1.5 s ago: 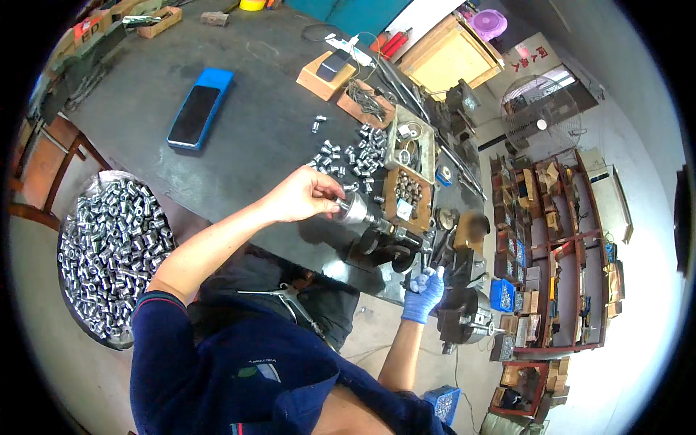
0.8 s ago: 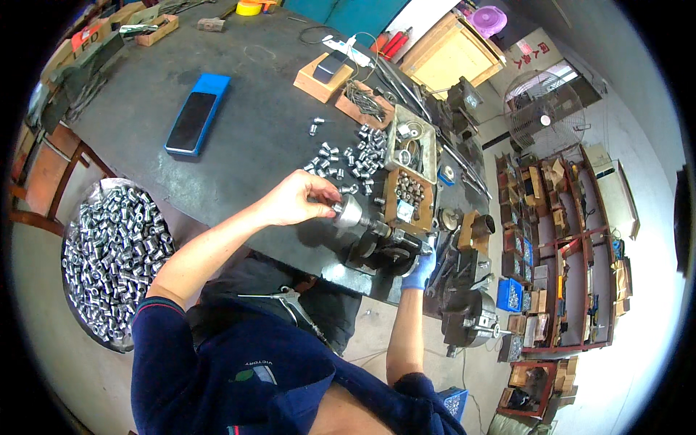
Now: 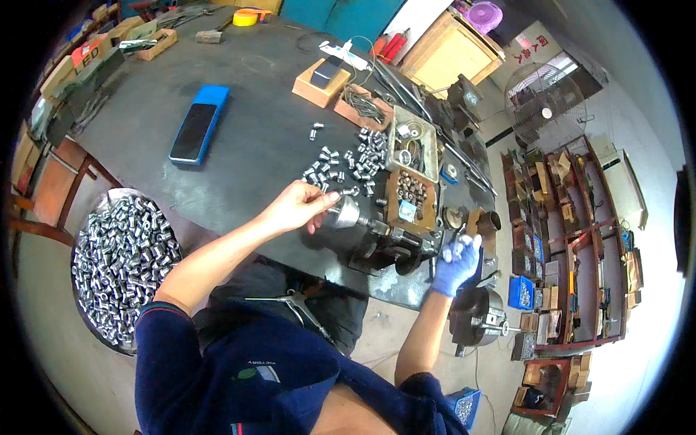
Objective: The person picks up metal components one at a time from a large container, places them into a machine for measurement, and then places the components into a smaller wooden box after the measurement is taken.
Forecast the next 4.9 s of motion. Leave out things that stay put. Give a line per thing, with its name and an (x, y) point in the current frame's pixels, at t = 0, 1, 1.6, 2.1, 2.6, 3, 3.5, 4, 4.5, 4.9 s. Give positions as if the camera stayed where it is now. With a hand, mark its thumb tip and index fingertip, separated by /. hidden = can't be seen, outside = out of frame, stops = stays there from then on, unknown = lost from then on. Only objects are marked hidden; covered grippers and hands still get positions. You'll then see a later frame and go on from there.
black machine crank handle: (443, 254) (421, 280) (416, 268) (416, 273) (429, 276) (428, 275) (439, 240) (420, 272) (436, 237) (419, 274)
small silver metal component: hidden hidden (310, 177) (332, 208) (336, 207) (336, 205) (334, 208) (335, 209) (336, 207) (330, 207)
left hand: (337, 196)/(324, 216) (116, 246)/(106, 240) (304, 184)/(304, 181) (326, 209)/(331, 199) (333, 209)/(337, 204) (333, 210)/(337, 207) (329, 215)/(338, 205) (332, 214)/(337, 203) (331, 208)/(332, 202) (325, 207)/(326, 201)
right hand: (481, 239)/(465, 242) (459, 270)/(444, 274) (438, 259)/(427, 262) (442, 260)/(429, 265) (456, 270)/(441, 273) (454, 267)/(439, 271) (474, 222)/(461, 228) (439, 259)/(429, 260) (460, 219)/(451, 224) (447, 262)/(435, 265)

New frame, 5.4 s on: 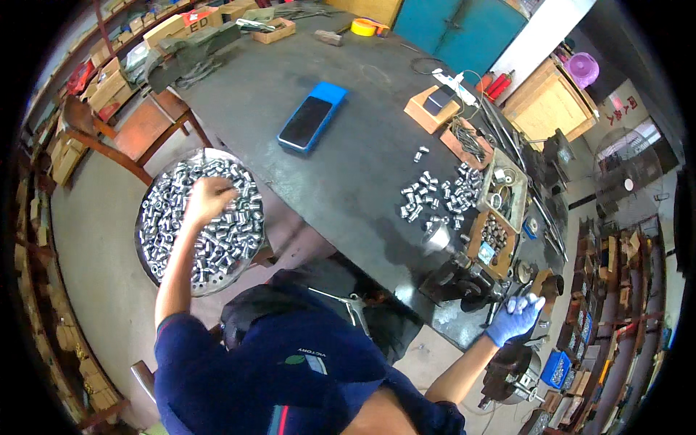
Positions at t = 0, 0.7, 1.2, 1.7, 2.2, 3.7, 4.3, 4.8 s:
black machine crank handle: (501, 303) (476, 308) (476, 314) (476, 316) (486, 320) (473, 304) (490, 289) (485, 320)
small silver metal component: hidden (412, 213) (425, 222) (427, 229) (425, 228) (413, 223) (426, 227) (428, 228)
left hand: (233, 195)/(232, 194) (403, 221)/(405, 213) (422, 227)/(425, 218) (424, 225)/(428, 225) (418, 227)/(426, 222) (415, 222)/(412, 225) (431, 217)/(427, 222) (431, 223)/(426, 224)
right hand: (543, 301)/(531, 300) (499, 304)/(490, 305) (502, 311)/(493, 304) (504, 317)/(491, 314) (515, 322)/(501, 317) (488, 297)/(481, 298) (506, 277)/(497, 279) (509, 317)/(496, 317)

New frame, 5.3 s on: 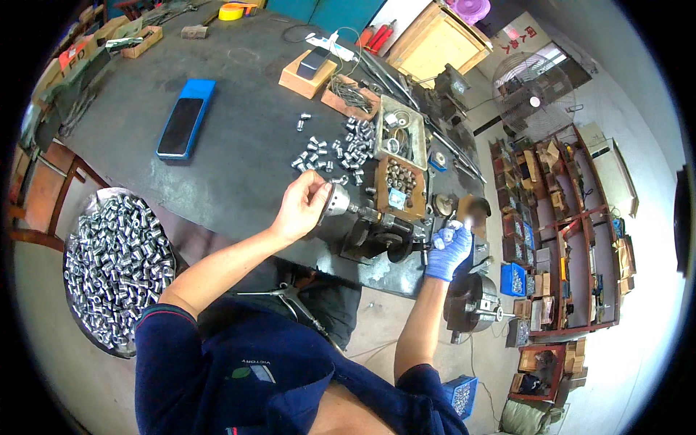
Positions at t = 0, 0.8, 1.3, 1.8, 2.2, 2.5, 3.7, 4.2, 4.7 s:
black machine crank handle: (435, 244) (426, 227) (407, 263) (406, 253) (406, 254) (403, 256) (406, 259) (418, 266) (418, 266)
left hand: (329, 186)/(324, 191) (326, 180)/(325, 188) (320, 183)/(319, 190) (124, 238)/(116, 235) (278, 180)/(265, 173) (302, 173)/(297, 167) (317, 195)/(322, 191) stops
right hand: (471, 224)/(457, 228) (452, 207)/(444, 211) (434, 253)/(422, 253) (425, 240)/(418, 241) (427, 244)/(418, 246) (420, 245)/(413, 251) (429, 250)/(417, 254) (441, 255)/(428, 261) (443, 254)/(430, 259)

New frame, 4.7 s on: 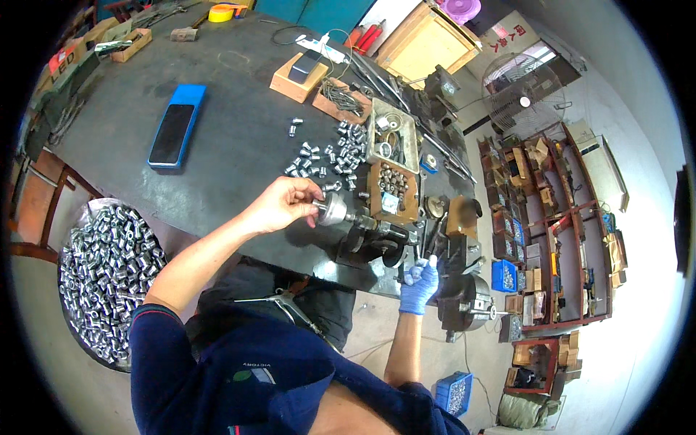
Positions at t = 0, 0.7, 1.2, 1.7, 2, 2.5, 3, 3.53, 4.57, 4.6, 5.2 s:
black machine crank handle: (413, 270) (420, 269) (418, 271) (417, 270) (417, 272) (418, 231) (402, 263) (410, 274) (406, 273) (406, 271) (423, 274)
left hand: (316, 208)/(323, 201) (317, 205)/(320, 205) (316, 203)/(317, 208) (316, 201)/(316, 209) (316, 208)/(320, 205) (319, 208)/(321, 202) (320, 205)/(318, 208) (321, 199)/(316, 211) (318, 197)/(306, 213) stops
right hand: (438, 258)/(425, 262) (451, 252)/(436, 256) (447, 255)/(432, 259) (441, 256)/(427, 262) (447, 255)/(431, 261) (441, 209)/(433, 213) (424, 251)/(414, 255) (436, 258)/(422, 262) (434, 258)/(423, 262) (431, 256)/(420, 261) (453, 266)/(442, 267)

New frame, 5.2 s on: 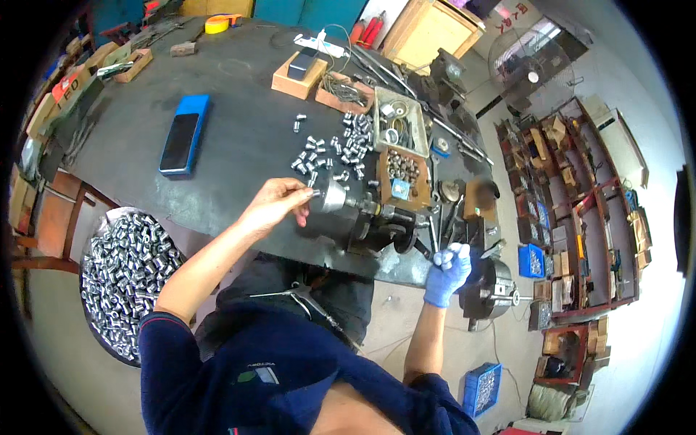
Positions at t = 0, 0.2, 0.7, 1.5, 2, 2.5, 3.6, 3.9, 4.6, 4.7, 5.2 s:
metal air blow gun: (299, 293) (299, 293) (299, 293) (368, 289) (363, 304) (354, 303) (332, 296) (343, 299) (289, 289) stops
black machine crank handle: (437, 258) (408, 255) (408, 255) (408, 255) (408, 255) (408, 255) (408, 255) (408, 255) (408, 255) (408, 255) (424, 257)
small silver metal component: (314, 192) (288, 216) (264, 243) (270, 258) (286, 271) (272, 267) (269, 278) (262, 277) (321, 195) stops
left hand: (310, 191)/(308, 202) (287, 221)/(289, 214) (257, 244)/(268, 240) (263, 246)/(270, 259) (287, 279)/(283, 263) (267, 257)/(276, 270) (274, 286)/(268, 277) (265, 276)/(263, 281) (314, 195)/(317, 189) (319, 190)/(323, 186) (320, 202)/(324, 190)
right hand: (467, 247)/(456, 250) (388, 287)/(389, 286) (303, 311)/(308, 303) (364, 311)/(362, 293) (355, 321)/(356, 314) (343, 316)/(347, 314) (328, 309)/(334, 306) (336, 309)/(340, 307) (392, 287)/(386, 284) (420, 272)/(412, 273) (455, 243)/(437, 246)

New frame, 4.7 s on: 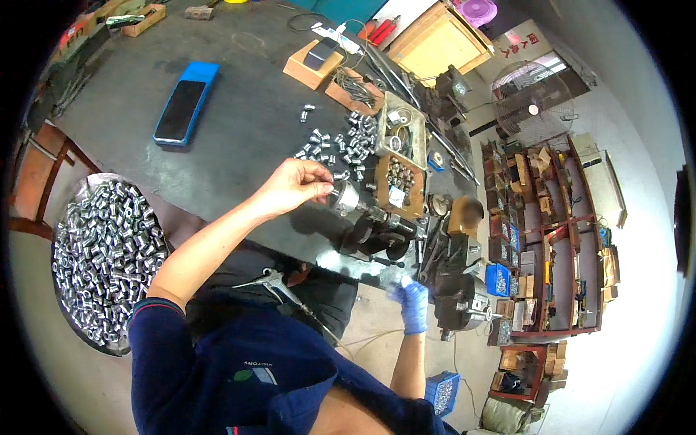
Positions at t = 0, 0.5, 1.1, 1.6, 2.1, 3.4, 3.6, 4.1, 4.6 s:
black machine crank handle: (395, 263) (410, 266) (419, 225) (414, 237) (426, 259) (404, 252) (404, 260) (403, 259) (407, 265)
small silver metal component: hidden hidden hidden hidden hidden hidden (314, 173) (328, 188) (333, 194)
left hand: (329, 189)/(332, 185) (327, 201)/(334, 189) (330, 199)/(332, 187) (335, 195)/(333, 192) (335, 180)/(325, 197) (317, 180)/(312, 171) (310, 186)/(307, 179) (324, 193)/(328, 183) (331, 191)/(331, 193)
right hand: (405, 281)/(396, 280) (441, 257)/(425, 258) (444, 208)/(430, 213) (423, 219)/(413, 217) (460, 250)/(445, 254) (424, 242)/(414, 244) (426, 250)/(414, 252) stops

